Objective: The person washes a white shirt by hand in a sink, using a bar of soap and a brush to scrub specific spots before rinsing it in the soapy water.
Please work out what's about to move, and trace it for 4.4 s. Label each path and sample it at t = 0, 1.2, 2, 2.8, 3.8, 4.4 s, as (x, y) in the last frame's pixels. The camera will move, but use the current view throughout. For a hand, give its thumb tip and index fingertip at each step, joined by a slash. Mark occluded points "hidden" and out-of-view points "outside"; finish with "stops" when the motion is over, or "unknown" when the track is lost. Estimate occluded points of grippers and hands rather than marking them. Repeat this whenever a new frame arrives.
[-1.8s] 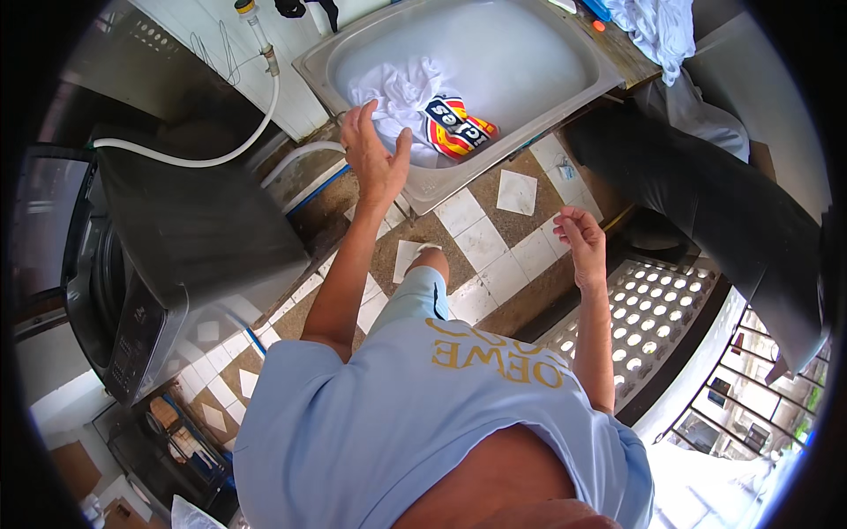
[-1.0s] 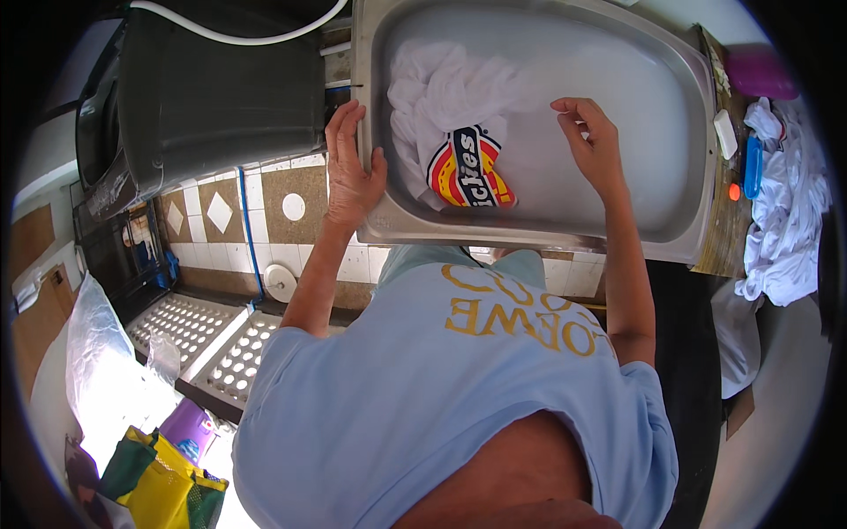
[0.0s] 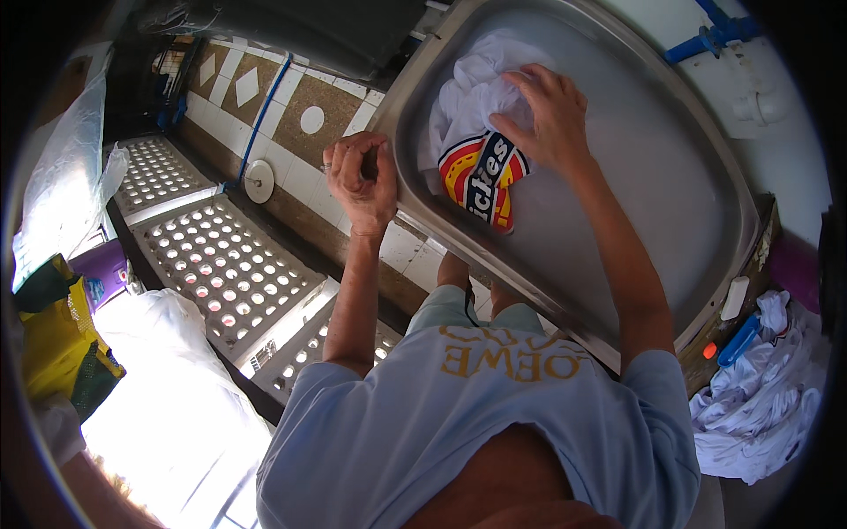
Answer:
white shirt with Dickies logo: (482, 139) (519, 130) (523, 137) (584, 197) (576, 172) (565, 177)
left hand: (382, 149)/(382, 143) (490, 102)/(494, 87) (485, 180)/(489, 170) (552, 149)/(568, 125) (624, 105)/(619, 107) (626, 110)/(628, 113)
right hand: (502, 115)/(511, 79) (634, 55)/(622, 30) (582, 138)/(575, 134) (667, 184)/(653, 183) (663, 182)/(656, 174) (644, 163)/(653, 149)

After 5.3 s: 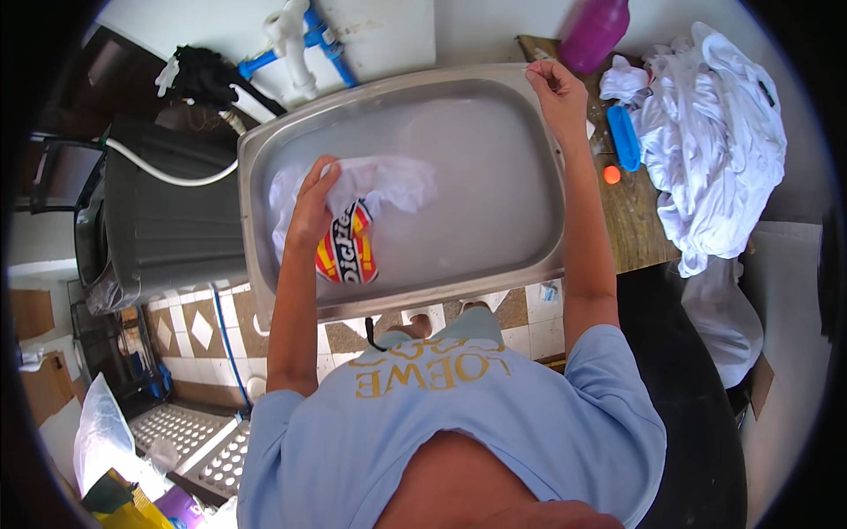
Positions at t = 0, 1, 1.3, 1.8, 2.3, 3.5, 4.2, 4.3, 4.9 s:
white shirt with Dickies logo: (357, 212) (361, 200) (352, 204) (351, 202) (380, 203) (373, 207) (380, 217) (374, 204) (356, 195)
left hand: (338, 165)/(344, 164) (348, 151)/(354, 151) (333, 144)/(341, 143) (337, 135)/(344, 135) (388, 145)/(379, 150) (393, 108)/(387, 128) (421, 126)/(410, 141) (367, 110)/(359, 137) (300, 121)/(305, 135)
right hand: (530, 74)/(529, 69) (441, 109)/(433, 106) (411, 129)/(391, 136) (473, 112)/(441, 116) (443, 143)/(447, 151) (428, 127)/(413, 139) (433, 125)/(411, 133) (425, 115)/(411, 124) (418, 130)/(425, 113)

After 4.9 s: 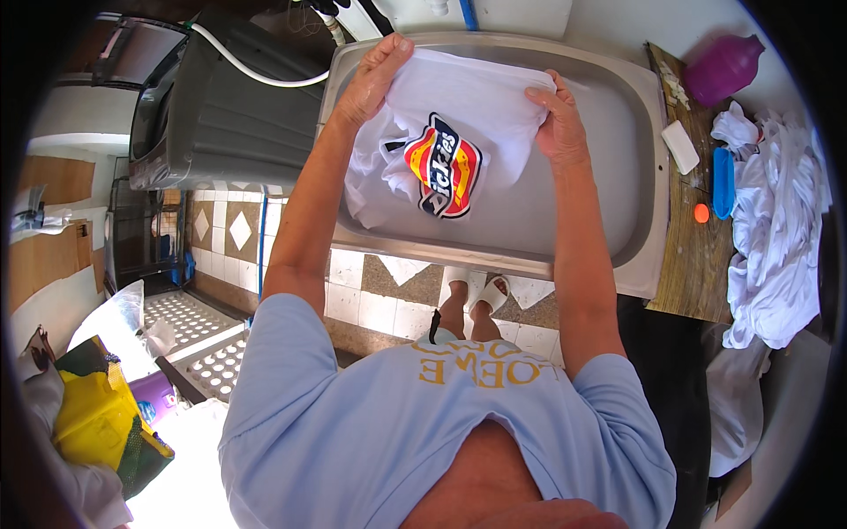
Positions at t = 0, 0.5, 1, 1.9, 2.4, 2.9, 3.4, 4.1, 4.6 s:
white shirt with Dickies logo: (447, 135) (450, 133) (451, 131) (472, 158) (457, 151) (458, 152) (472, 164) (457, 158) (502, 165)
left hand: (408, 43)/(410, 59) (398, 45)/(400, 55) (379, 55)/(398, 54) (492, 122)/(469, 104) (563, 124)/(553, 134) (525, 79)/(513, 86) (511, 107)/(501, 103) (547, 81)/(536, 89) (557, 142)/(546, 136)
right hand: (530, 91)/(540, 77) (532, 95)/(543, 74) (538, 94)/(545, 76) (530, 109)/(545, 110) (520, 86)/(507, 88) (541, 101)/(523, 96) (538, 99)/(543, 98) (553, 82)/(539, 84) (611, 145)/(604, 142)

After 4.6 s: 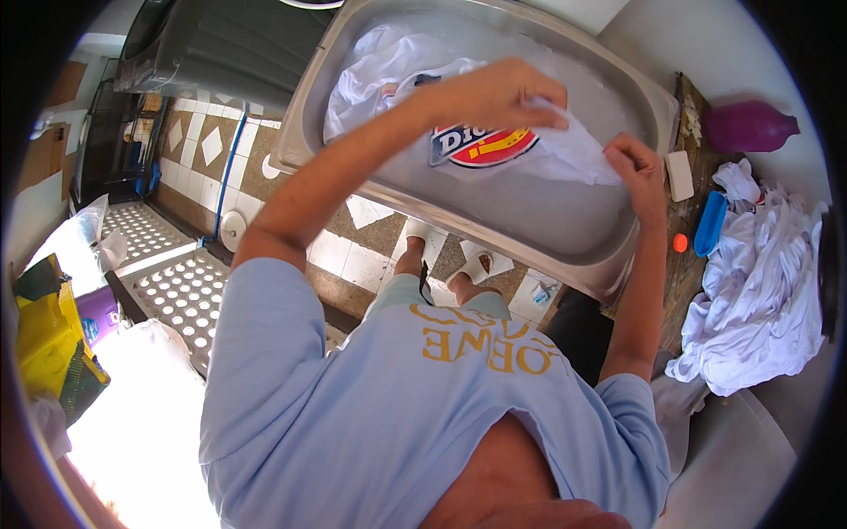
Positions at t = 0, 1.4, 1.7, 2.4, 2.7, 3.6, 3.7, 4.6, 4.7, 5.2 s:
white shirt with Dickies logo: (496, 132) (523, 134) (527, 132) (519, 135) (536, 130) (538, 132) (537, 132) (591, 125) (596, 130) (599, 137)
left hand: (561, 125)/(552, 117) (500, 98)/(513, 77) (535, 122)/(558, 117) (536, 117)/(563, 102) (534, 119)/(562, 100) (534, 114)/(560, 95) (534, 114)/(560, 95) (660, 163)/(679, 144) (667, 176)/(686, 160) (660, 190)/(668, 179)
right hand: (613, 148)/(605, 142) (640, 127)/(600, 105) (637, 106)/(605, 90) (572, 133)/(576, 121) (601, 128)/(605, 123) (677, 171)/(688, 159) (675, 170)/(692, 158) (685, 193)/(698, 176) (687, 195)/(699, 179) (709, 219)/(725, 213)

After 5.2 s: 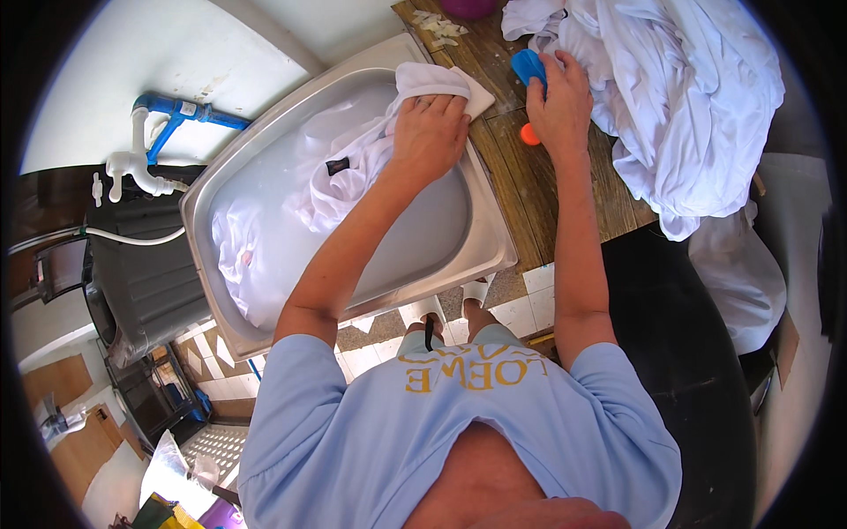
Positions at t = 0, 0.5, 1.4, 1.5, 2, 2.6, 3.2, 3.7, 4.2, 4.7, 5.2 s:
white shirt with Dickies logo: (371, 152) (368, 158) (340, 186) (340, 187) (327, 185) (337, 197) (332, 197) (340, 199) (319, 175) (321, 169) (331, 189)
blue scrub brush: (532, 74) (526, 70) (287, 188) (303, 205) (354, 165) (273, 176) (291, 195) (261, 167) (373, 122) (314, 89) (242, 168)
left hand: (467, 119)/(464, 102) (345, 127)/(350, 111) (269, 170)/(282, 163) (269, 169)/(280, 163) (265, 154)/(276, 150) (259, 159)/(274, 161) (262, 166)/(273, 162) (272, 157)/(281, 149) (247, 157)/(268, 127) (272, 152)/(274, 130) (265, 152)/(275, 147)
right hand: (540, 79)/(545, 54) (503, 72)/(521, 50) (272, 195)/(293, 172) (284, 207)/(305, 184) (337, 163)/(352, 148) (267, 178)/(283, 153) (281, 200)/(302, 175) (260, 173)/(277, 148) (360, 114)/(376, 100) (328, 116)/(332, 83) (252, 168)/(267, 141)

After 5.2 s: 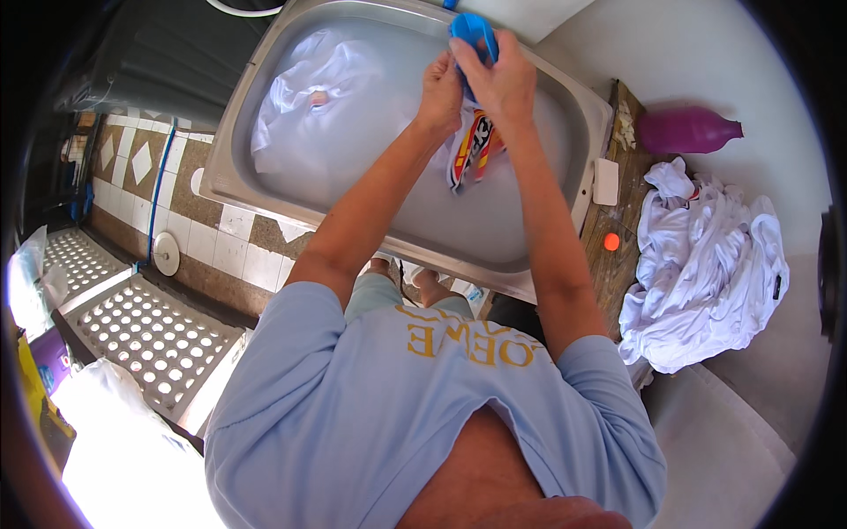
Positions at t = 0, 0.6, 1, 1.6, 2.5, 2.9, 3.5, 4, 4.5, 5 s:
white shirt with Dickies logo: (474, 135) (465, 132) (464, 137) (469, 151) (497, 136) (500, 142) (493, 131) (498, 131) (472, 154) (471, 122)
blue scrub brush: (472, 50) (464, 123) (466, 121) (491, 77) (638, 195) stops
left hand: (461, 50)/(473, 57) (437, 52)/(446, 61) (442, 59)/(447, 65) (461, 70)/(471, 79) (505, 82)/(520, 77) (482, 102)/(482, 103) (495, 76)/(494, 77) (503, 85)/(501, 84) (502, 124)/(493, 113) (560, 126)/(552, 126)
right hand: (464, 56)/(492, 54) (455, 102)/(478, 110) (455, 104)/(477, 112) (475, 71)/(497, 82) (611, 128)/(626, 118) (570, 111)/(558, 106) (556, 109)/(550, 106) (571, 112)/(564, 107) (517, 125)/(525, 123) (549, 118)/(524, 105)

